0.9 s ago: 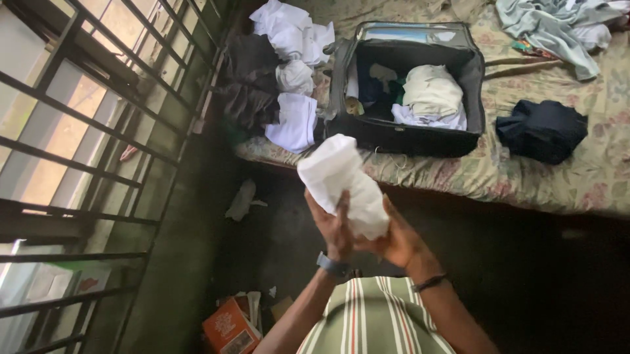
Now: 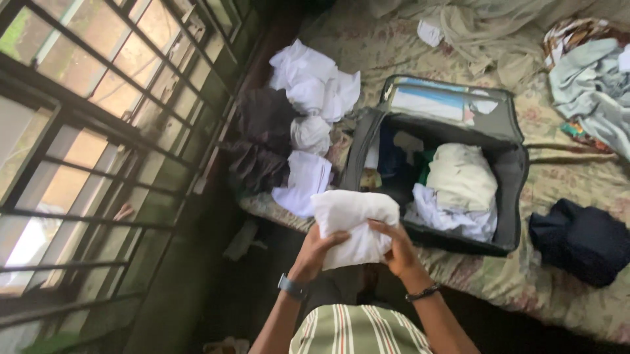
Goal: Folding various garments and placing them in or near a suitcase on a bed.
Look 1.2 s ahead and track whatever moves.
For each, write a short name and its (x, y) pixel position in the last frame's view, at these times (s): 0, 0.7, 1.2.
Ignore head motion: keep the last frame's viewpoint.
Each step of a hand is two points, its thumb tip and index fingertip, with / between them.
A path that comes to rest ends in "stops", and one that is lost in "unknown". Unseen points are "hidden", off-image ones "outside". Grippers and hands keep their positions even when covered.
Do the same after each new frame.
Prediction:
folded white garment: (354, 226) (302, 99) (295, 74)
left hand: (350, 240)/(350, 219) (297, 112)/(297, 109) (298, 89)/(293, 89)
right hand: (374, 226)/(370, 215) (326, 104)/(330, 99) (310, 83)/(311, 81)

